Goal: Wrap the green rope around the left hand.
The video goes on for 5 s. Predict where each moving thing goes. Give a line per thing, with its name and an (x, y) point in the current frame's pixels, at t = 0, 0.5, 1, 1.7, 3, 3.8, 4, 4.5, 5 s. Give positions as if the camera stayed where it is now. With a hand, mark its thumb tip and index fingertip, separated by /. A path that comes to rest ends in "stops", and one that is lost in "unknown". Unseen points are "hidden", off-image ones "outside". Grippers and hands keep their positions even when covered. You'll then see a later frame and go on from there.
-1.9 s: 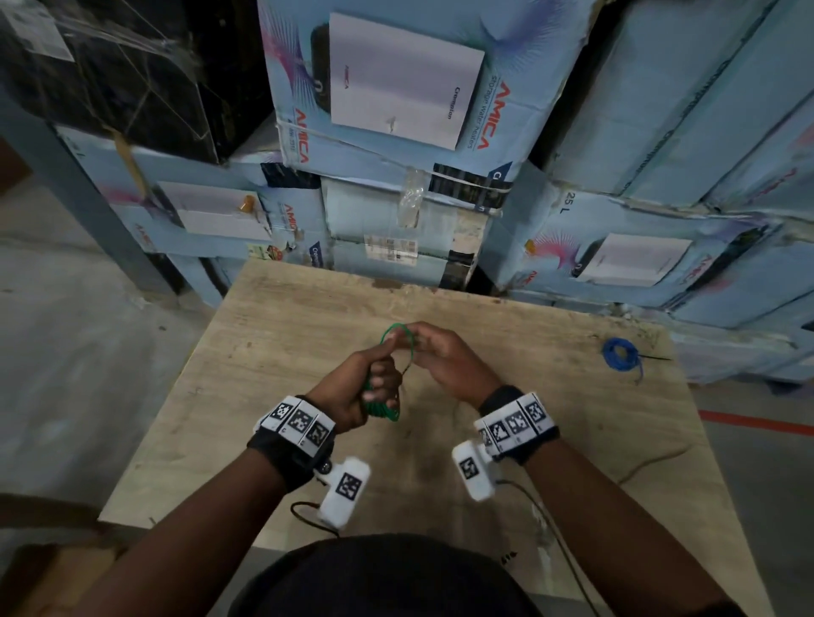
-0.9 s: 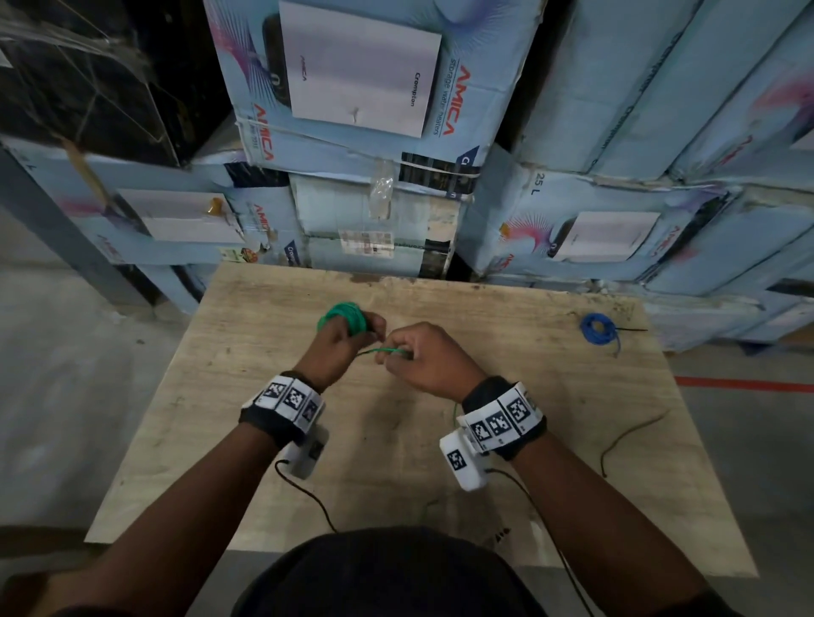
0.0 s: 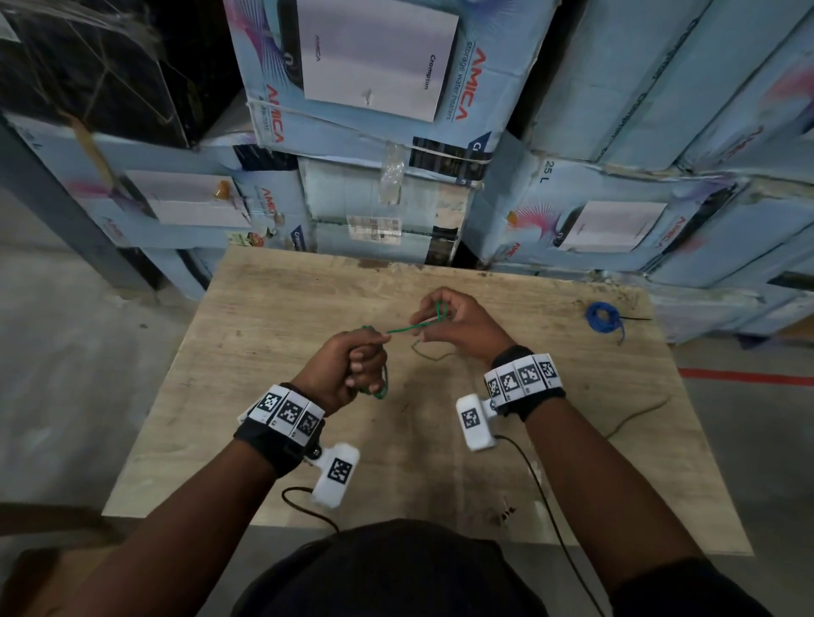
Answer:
green rope: (378, 363) (298, 353) (335, 348) (368, 313) (333, 298) (360, 305) (367, 306) (388, 313) (416, 325)
left hand: (390, 337)/(354, 355) (304, 323)/(282, 336) (341, 303)/(310, 322) (354, 257)/(348, 274) (358, 280)/(376, 294) (371, 287)/(381, 286) (390, 294)/(397, 308) (416, 289)/(389, 322) (424, 269)/(394, 307)
right hand: (420, 337)/(423, 314) (445, 298)/(436, 305) (425, 279)/(423, 266) (376, 312)/(367, 329) (385, 323)/(388, 334) (394, 352)/(393, 357) (393, 322)/(394, 338) (407, 302)/(405, 297) (416, 281)/(419, 276)

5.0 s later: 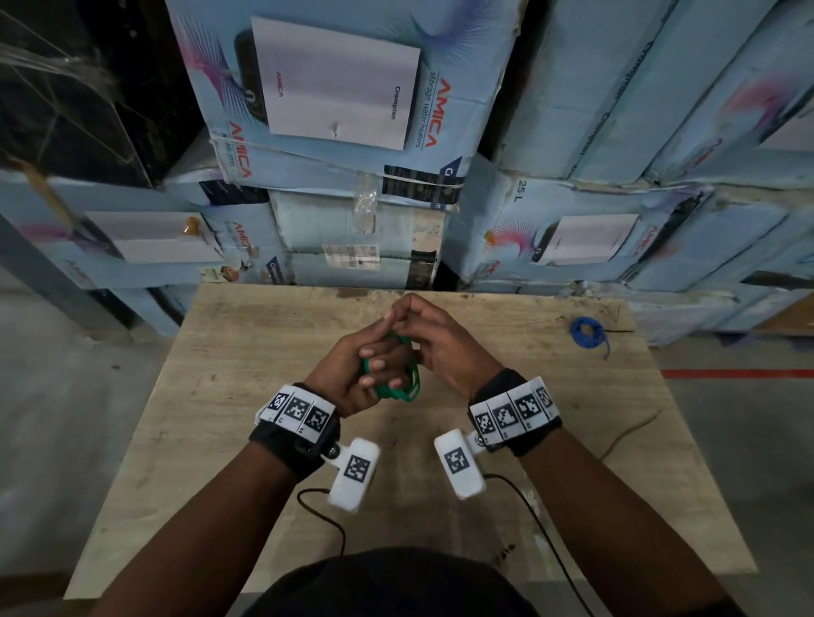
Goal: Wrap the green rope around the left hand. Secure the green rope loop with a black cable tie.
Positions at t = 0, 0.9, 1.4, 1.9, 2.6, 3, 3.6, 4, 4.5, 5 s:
green rope: (394, 373) (383, 374) (422, 416) (532, 420) (576, 458) (548, 447) (421, 399) (355, 387) (340, 357) (336, 343)
black cable tie: (626, 431) (626, 431) (626, 431) (626, 431) (631, 433) (565, 390) (480, 401) (414, 409) (389, 369) (387, 358)
left hand: (399, 314)/(370, 356) (349, 309)/(388, 349) (420, 357)/(428, 392) (519, 390)/(535, 412) (557, 436)/(577, 458) (531, 426)/(545, 443) (404, 378)/(415, 394) (339, 369)/(347, 382) (323, 334)/(330, 349) (319, 325)/(331, 331)
right hand: (393, 323)/(395, 320) (394, 346)/(380, 321) (432, 389)/(432, 388) (547, 390)/(527, 383) (605, 458)/(622, 468) (578, 439)/(592, 444) (506, 409)/(510, 409) (448, 416)/(455, 418) (411, 378)/(416, 378) (410, 364)/(415, 362)

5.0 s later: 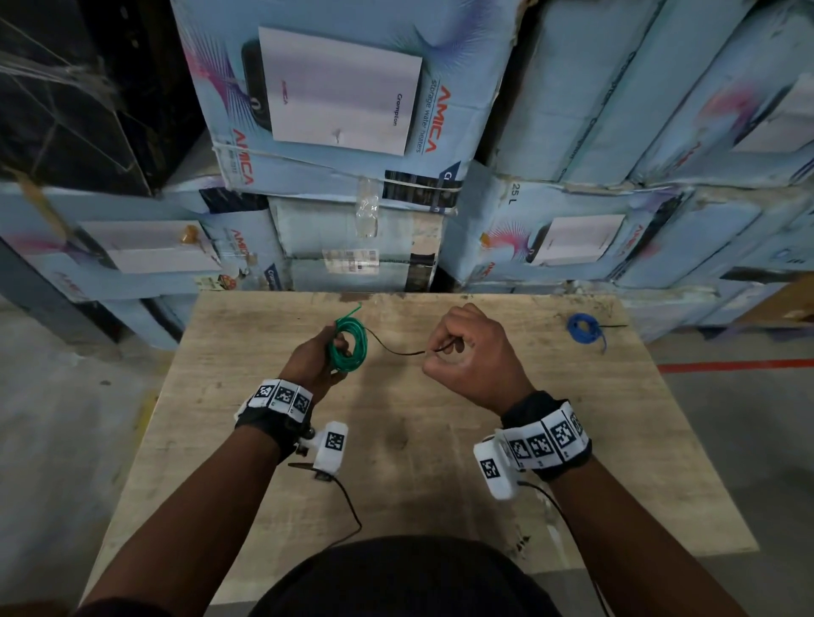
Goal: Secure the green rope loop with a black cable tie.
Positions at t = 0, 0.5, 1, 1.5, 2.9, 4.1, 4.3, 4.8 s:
green rope: (348, 343) (356, 341) (406, 347) (412, 344) (429, 346) (423, 340) (416, 340) (409, 321)
black cable tie: (404, 354) (409, 359) (414, 346) (410, 325) (418, 297) (423, 311) (418, 313) (428, 301)
left hand: (332, 326)/(343, 331) (340, 323)/(350, 333) (399, 319)/(403, 344) (411, 314)/(416, 342) (438, 311)/(448, 320) (414, 304)/(428, 294) (412, 301)/(426, 300) (400, 297)/(412, 292)
right hand: (431, 357)/(437, 355) (436, 362)/(441, 359) (427, 349)/(430, 348) (432, 339)/(435, 343) (445, 330)/(440, 328) (429, 292)/(430, 288) (421, 305)/(423, 300) (435, 288)/(438, 272)

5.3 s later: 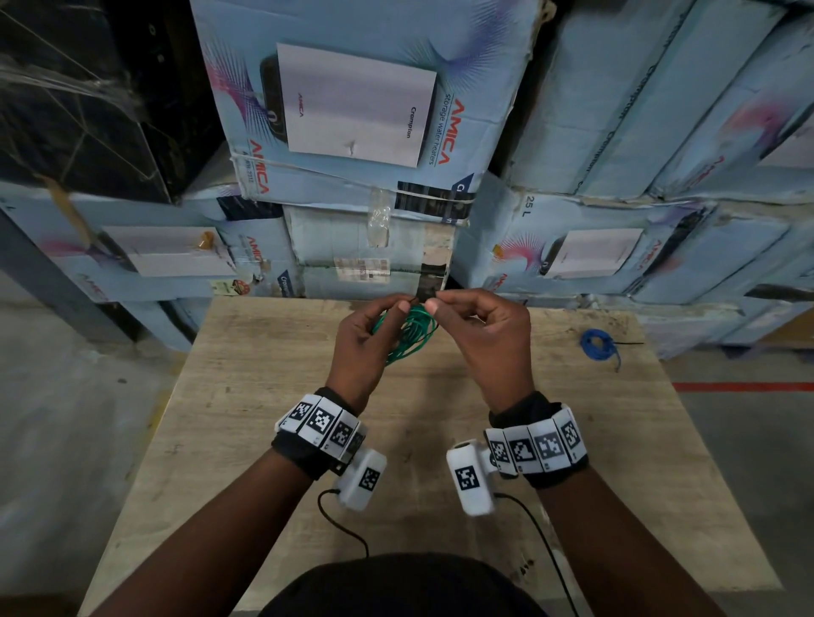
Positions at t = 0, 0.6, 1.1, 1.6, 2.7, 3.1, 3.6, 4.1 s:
green rope: (407, 331) (406, 330) (407, 332) (409, 338) (412, 357) (405, 368) (409, 374) (407, 376)
black cable tie: (422, 305) (422, 310) (426, 312) (426, 332) (431, 313) (422, 330) (444, 301) (442, 305)
left hand: (400, 306)/(410, 300) (401, 308)/(413, 302) (402, 309)/(412, 304) (408, 314)/(417, 308) (411, 322)/(426, 320) (412, 333)/(420, 340) (411, 340)/(421, 346) (407, 341)/(420, 345)
right hand: (433, 306)/(440, 296) (431, 309)/(433, 304) (437, 306)/(440, 301) (423, 315)/(428, 312) (440, 297)/(446, 305) (422, 333)/(421, 327) (491, 250)/(492, 252) (418, 331)/(427, 340)

